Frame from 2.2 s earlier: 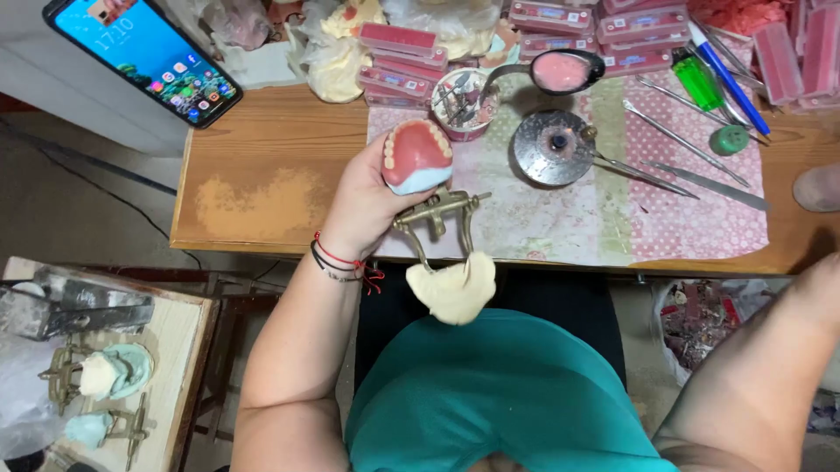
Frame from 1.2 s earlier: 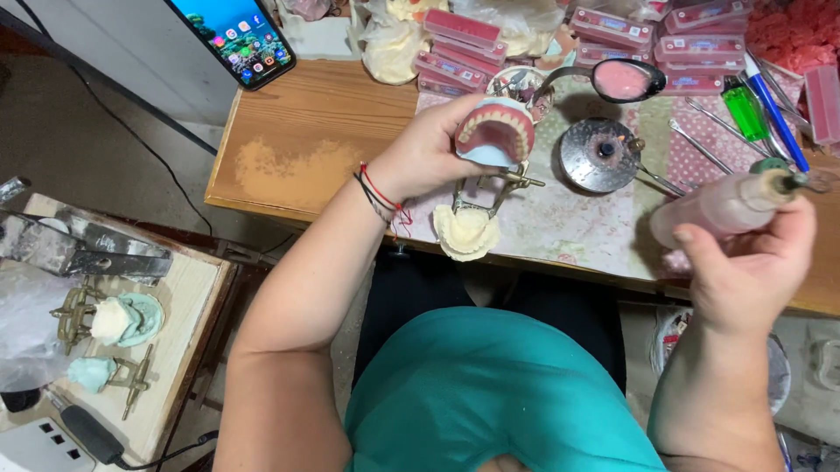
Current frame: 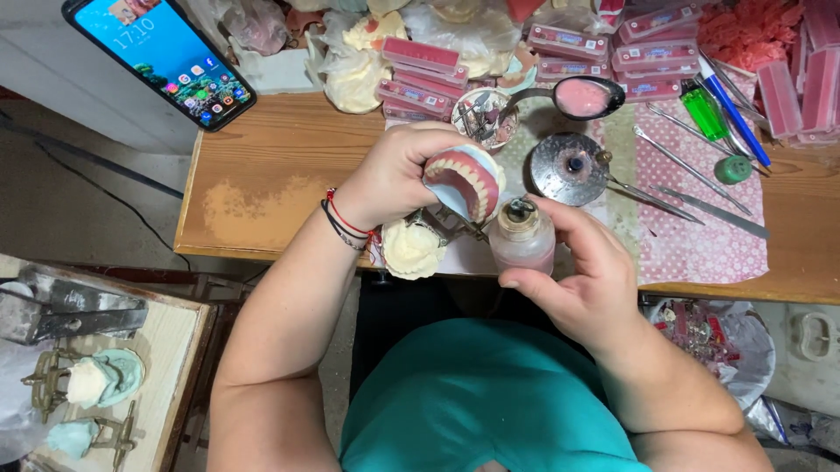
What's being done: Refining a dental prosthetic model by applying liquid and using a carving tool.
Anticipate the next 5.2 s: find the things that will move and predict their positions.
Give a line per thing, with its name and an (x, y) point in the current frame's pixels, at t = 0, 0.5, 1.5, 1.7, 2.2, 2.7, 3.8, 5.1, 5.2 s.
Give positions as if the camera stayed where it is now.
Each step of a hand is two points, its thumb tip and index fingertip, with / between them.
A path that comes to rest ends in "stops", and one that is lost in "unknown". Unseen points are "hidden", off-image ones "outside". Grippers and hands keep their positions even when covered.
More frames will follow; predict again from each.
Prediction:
wax denture and plaster casts on brass articulator: (457, 193) (457, 196) (440, 190) (441, 190) (431, 195) (432, 194) (431, 196) (438, 183) (438, 183)
plastic alcohol torch bottle: (522, 239) (520, 239) (513, 243) (506, 238) (505, 236) (493, 235) (493, 239) (473, 237) (476, 235)
left hand: (483, 202)/(484, 157) (480, 206)/(486, 162) (470, 208)/(465, 173) (472, 207)/(465, 175) (461, 217)/(456, 161) (456, 217)/(454, 164) (455, 221)/(456, 167) (462, 212)/(457, 166) (460, 211)/(456, 166)
right hand: (497, 280)/(535, 200) (505, 282)/(534, 202) (499, 284)/(529, 195) (493, 274)/(524, 192) (498, 271)/(526, 188) (493, 271)/(515, 188) (498, 271)/(521, 192) (483, 258)/(507, 192) (485, 253)/(509, 190)

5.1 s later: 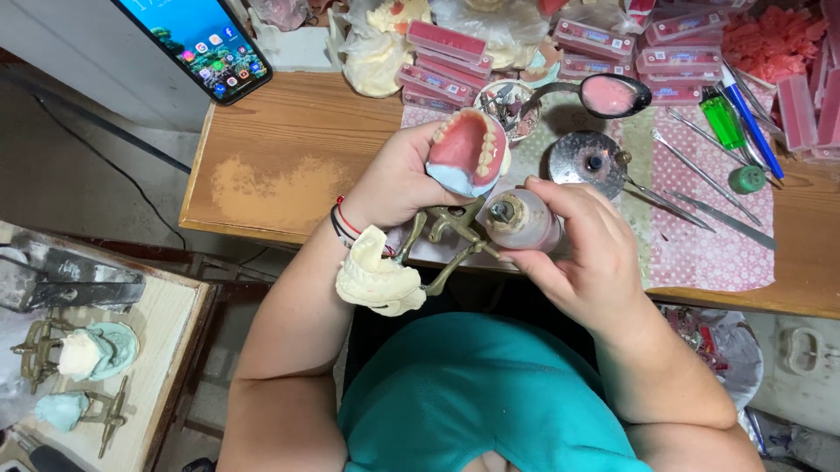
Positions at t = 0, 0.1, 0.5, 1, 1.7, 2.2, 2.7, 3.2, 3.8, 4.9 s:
wax denture and plaster casts on brass articulator: (462, 170) (462, 170) (460, 172) (450, 195) (444, 209) (431, 200) (430, 195) (409, 166) (448, 185) (449, 186)
plastic alcohol torch bottle: (518, 219) (523, 217) (521, 226) (526, 225) (528, 248) (520, 240) (505, 257) (555, 216) (520, 237) (536, 234)
left hand: (484, 201)/(482, 154) (482, 200)/(482, 154) (480, 205)/(481, 159) (475, 218)/(479, 176) (471, 229)/(485, 177) (468, 228)/(469, 189) (473, 229)/(458, 198) (438, 162)/(409, 133) (469, 185)/(437, 137) (469, 185)/(438, 143)
right hand: (503, 249)/(534, 183) (506, 244)/(536, 181) (504, 256)/(532, 188) (521, 266)/(532, 193) (530, 285)/(532, 215) (511, 286)/(529, 199) (495, 298)/(509, 215) (543, 257)/(564, 186) (512, 277)/(539, 193) (525, 279)/(555, 193)

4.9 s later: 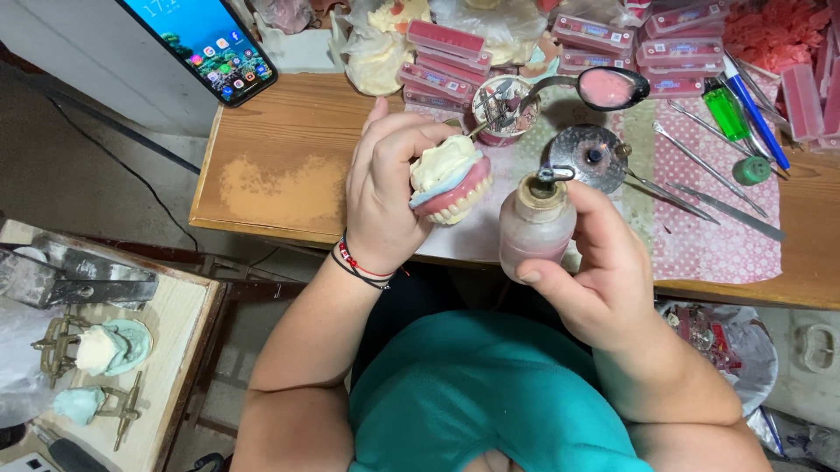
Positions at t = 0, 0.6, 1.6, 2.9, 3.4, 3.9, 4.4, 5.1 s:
wax denture and plaster casts on brass articulator: (448, 178) (449, 169) (445, 163) stops
plastic alcohol torch bottle: (535, 226) (566, 212) (507, 203) (502, 222) (502, 216) (515, 203) (506, 215) (514, 204)
left hand: (468, 177)/(436, 136) (455, 173)/(431, 120) (409, 191)/(412, 94) (413, 192)/(414, 97) (418, 186)/(418, 98) (433, 179)/(430, 104) (447, 171)/(441, 115) (455, 175)/(458, 140)
right hand: (524, 269)/(554, 185) (556, 254)/(579, 179) (491, 244)/(527, 168) (488, 264)/(519, 185) (492, 259)/(518, 180) (505, 244)/(529, 164) (500, 254)/(518, 170) (504, 244)/(528, 163)

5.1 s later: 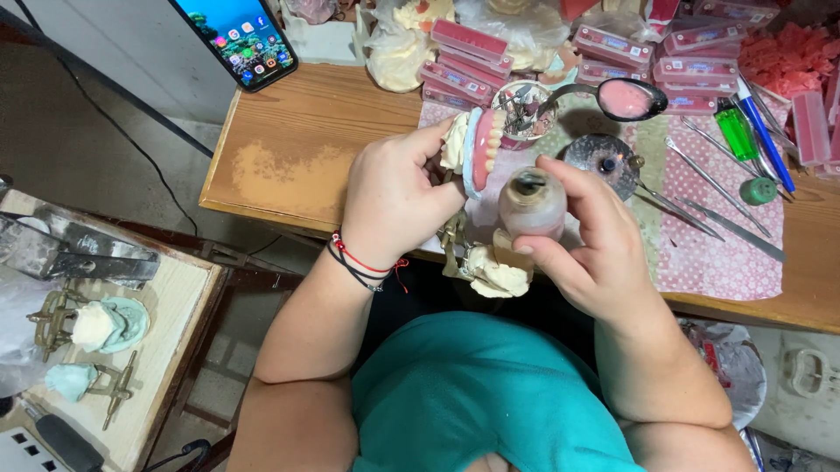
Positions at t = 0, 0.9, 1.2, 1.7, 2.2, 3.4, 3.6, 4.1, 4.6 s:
wax denture and plaster casts on brass articulator: (472, 157) (472, 159) (472, 159) (461, 160) (461, 167) (461, 180) stops
left hand: (476, 172)/(481, 138) (486, 177)/(487, 166) (486, 181)/(489, 165) (476, 194)/(479, 171) (475, 202)/(477, 188) (462, 214)/(464, 202) stops
right hand: (519, 243)/(548, 165) (512, 251)/(535, 169) (511, 240)/(536, 167) (512, 251)/(542, 165) (516, 232)/(545, 155) (519, 225)/(551, 160) (519, 224)/(549, 160) (520, 232)/(545, 170) (511, 240)/(536, 178)

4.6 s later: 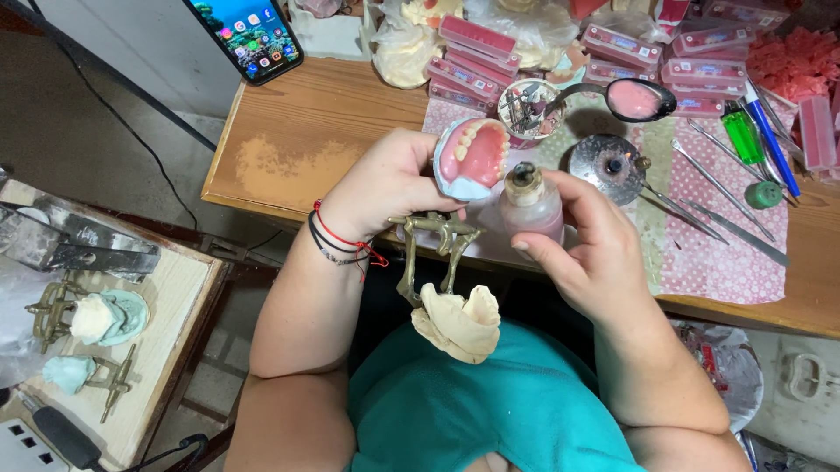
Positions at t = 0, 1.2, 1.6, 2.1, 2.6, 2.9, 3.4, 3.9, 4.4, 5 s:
wax denture and plaster casts on brass articulator: (469, 174) (456, 168) (440, 158) (441, 178) (398, 148) (400, 150) (390, 160) (380, 162) (372, 161) (370, 162)
plastic alcohol torch bottle: (530, 205) (547, 212) (563, 206) (559, 209) (518, 210) (455, 208) (452, 206) (450, 212) (432, 221) (428, 239)
left hand: (467, 209)/(473, 196) (468, 206)/(471, 185) (467, 161)/(451, 144) (446, 191)/(441, 179) (426, 129)/(427, 111) (422, 100)/(435, 70) (415, 109)/(408, 63) (373, 75)/(413, 73) (357, 88)/(382, 79) (367, 104)/(375, 75)
right hand: (518, 239)/(544, 177) (530, 242)/(560, 179) (553, 235)/(582, 176) (551, 237)/(573, 180) (508, 252)/(536, 181) (449, 247)/(461, 168) (445, 244)/(460, 171) (443, 248)/(456, 182) (428, 261)/(442, 186) (421, 283)/(433, 202)

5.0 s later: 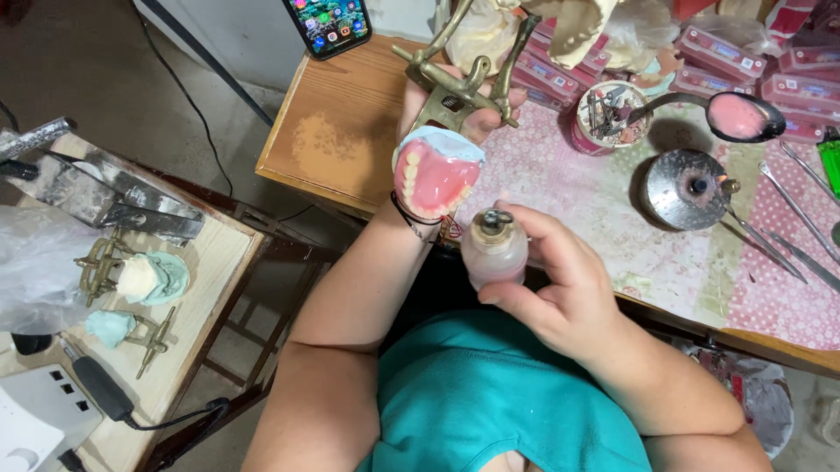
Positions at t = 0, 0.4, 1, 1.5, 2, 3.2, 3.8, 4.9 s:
wax denture and plaster casts on brass articulator: (438, 160) (437, 162) (440, 166) (453, 179) (439, 178) (398, 157) stops
plastic alcohol torch bottle: (495, 249) (473, 256) (475, 264) (510, 236) (514, 226) (454, 233) (454, 226) (463, 223)
left hand: (445, 99)/(456, 68) (425, 117)/(448, 76) (424, 77)/(462, 79) (460, 88)/(495, 80) (425, 86)/(464, 81) (453, 112)/(460, 83) (440, 109)/(458, 86) (460, 114)/(466, 85)
right hand: (482, 293)/(506, 211) (464, 296)/(476, 223) (469, 303)/(481, 227) (502, 276)/(522, 194) (503, 263)/(521, 193) (443, 270)/(462, 207) (442, 271)/(466, 197) (447, 272)/(477, 193)

